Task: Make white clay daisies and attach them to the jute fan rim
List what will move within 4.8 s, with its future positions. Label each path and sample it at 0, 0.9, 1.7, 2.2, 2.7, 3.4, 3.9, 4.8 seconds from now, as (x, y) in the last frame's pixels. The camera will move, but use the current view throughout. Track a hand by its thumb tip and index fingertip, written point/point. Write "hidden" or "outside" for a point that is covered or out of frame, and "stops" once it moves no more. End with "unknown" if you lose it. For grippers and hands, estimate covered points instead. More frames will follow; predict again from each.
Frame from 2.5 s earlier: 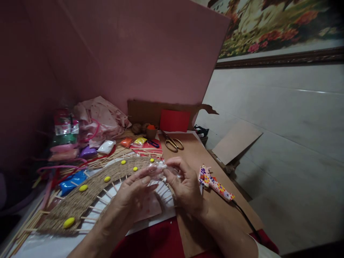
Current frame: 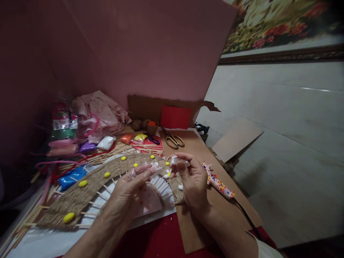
white clay lump: (174, 159) (165, 166) (167, 166) (173, 164) (172, 166) (166, 173) (162, 171) (178, 167)
clear plastic clay bag: (152, 168) (157, 168) (157, 168) (158, 167) (156, 168) (153, 169) (146, 174) (152, 171)
left hand: (155, 172)/(151, 166) (152, 170)/(153, 168) (155, 171)/(156, 168) (158, 178)/(154, 168) (153, 179)/(151, 164) (156, 179)/(151, 166) (155, 179)/(150, 179) (153, 174)/(151, 171)
right hand: (175, 162)/(174, 158) (170, 167)/(169, 161) (175, 165)/(175, 165) (172, 166)/(172, 164) (171, 167)/(171, 167) (169, 176)/(169, 173) (164, 176)/(164, 174) (174, 172)/(174, 169)

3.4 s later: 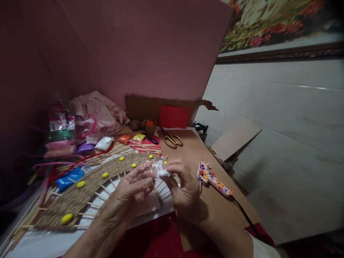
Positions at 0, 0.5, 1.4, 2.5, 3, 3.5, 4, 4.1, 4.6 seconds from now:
white clay lump: (163, 172) (160, 170) (176, 167) (177, 163) (164, 167) (170, 169) (183, 161) (166, 169) (161, 168)
clear plastic clay bag: (151, 169) (144, 174) (150, 170) (152, 172) (150, 174) (153, 173) (152, 171) (152, 173) (150, 171)
left hand: (154, 179)/(149, 165) (153, 179)/(148, 179) (151, 174)/(149, 171) (156, 184)/(161, 176) (159, 197)/(164, 181) (156, 189)/(164, 182) (155, 189)/(164, 179) (157, 190)/(163, 180) (152, 181)/(160, 164)
right hand: (167, 175)/(167, 173) (162, 175)/(161, 173) (172, 171)/(172, 169) (172, 168)/(170, 164) (170, 169)/(168, 169) (170, 171)/(169, 172) (175, 169)/(173, 169) (171, 170)/(170, 171) (170, 171)/(166, 169)

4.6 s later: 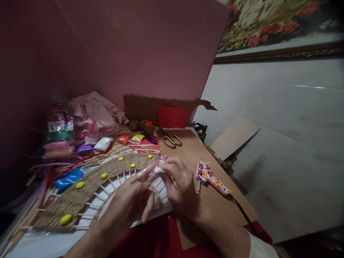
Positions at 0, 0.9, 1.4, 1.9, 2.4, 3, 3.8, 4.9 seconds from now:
white clay lump: (160, 168) (164, 168) (188, 159) (172, 159) (169, 160) (157, 170) (169, 161) (172, 159)
clear plastic clay bag: (149, 171) (152, 170) (153, 169) (148, 167) (151, 165) (148, 176) (154, 168) (155, 165)
left hand: (151, 181)/(158, 164) (152, 182)/(162, 166) (144, 172)/(154, 165) (136, 169)/(151, 161) (150, 175)/(153, 165) (158, 180)/(164, 170) (153, 176)/(159, 164) (152, 179)/(158, 164)
right hand: (168, 171)/(164, 168) (171, 168)/(168, 167) (181, 162)/(179, 161) (173, 160)/(166, 159) (172, 155)/(170, 163) (164, 172)/(160, 172) (171, 162)/(168, 166) (174, 160)/(171, 163)

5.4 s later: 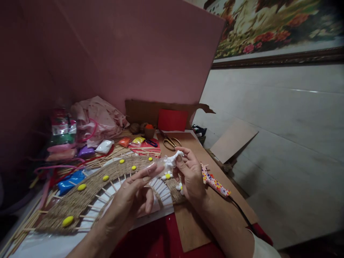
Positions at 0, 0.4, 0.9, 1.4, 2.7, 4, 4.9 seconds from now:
white clay lump: (173, 159) (171, 159) (159, 169) (166, 162) (161, 169) (164, 170) (167, 164)
clear plastic clay bag: (156, 168) (151, 175) (148, 171) (153, 171) (146, 173) (147, 176) (153, 173)
left hand: (152, 177)/(158, 166) (152, 173)/(158, 174) (152, 173)/(155, 168) (152, 173)/(155, 170) (151, 178)/(146, 175) (154, 183)/(148, 182) (151, 172)/(155, 174)
right hand: (176, 156)/(176, 151) (173, 158)/(166, 154) (158, 177)/(154, 161) (168, 161)/(163, 159) (156, 176)/(160, 164) (156, 175)/(161, 170) (169, 170)/(169, 164)

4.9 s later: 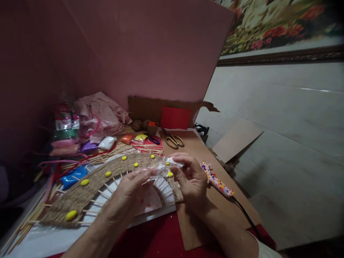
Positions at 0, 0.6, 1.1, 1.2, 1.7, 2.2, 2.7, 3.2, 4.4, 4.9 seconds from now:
white clay lump: (171, 161) (163, 168) (169, 162) (167, 165) (168, 165) (173, 159) (170, 167) (163, 170) (171, 163) (173, 161)
left hand: (154, 169)/(158, 171) (157, 174)/(159, 170) (154, 171)/(157, 168) (154, 172)/(157, 169) (156, 171)/(159, 171) (156, 172)/(159, 170) (157, 170)/(160, 172) (153, 167)/(158, 169) (154, 166)/(159, 163) (155, 177)/(155, 161)
right hand: (173, 168)/(173, 162) (168, 168)/(167, 165) (176, 167)/(170, 154) (169, 171)/(170, 150) (169, 166)/(170, 162) (173, 161)/(175, 150) (168, 172)/(170, 160) (163, 176)/(161, 158) (175, 161)/(174, 159) (173, 160)/(174, 158)

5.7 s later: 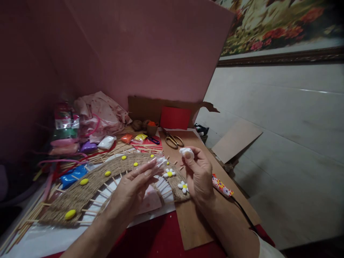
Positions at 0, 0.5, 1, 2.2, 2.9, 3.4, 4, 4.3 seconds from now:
white clay lump: (187, 153) (190, 155) (181, 160) (170, 167) (186, 153) (170, 171) stops
left hand: (156, 170)/(158, 162) (159, 170)/(161, 163) (159, 173)/(166, 168) (160, 176)/(164, 168) (156, 172)/(160, 164) (158, 173)/(162, 167) stops
right hand: (183, 155)/(185, 152) (184, 157)/(186, 153) (174, 164)/(177, 160) (173, 163)/(173, 163) (180, 154)/(181, 152) (164, 176)/(162, 167) (172, 166)/(174, 162) (172, 167)/(174, 163)

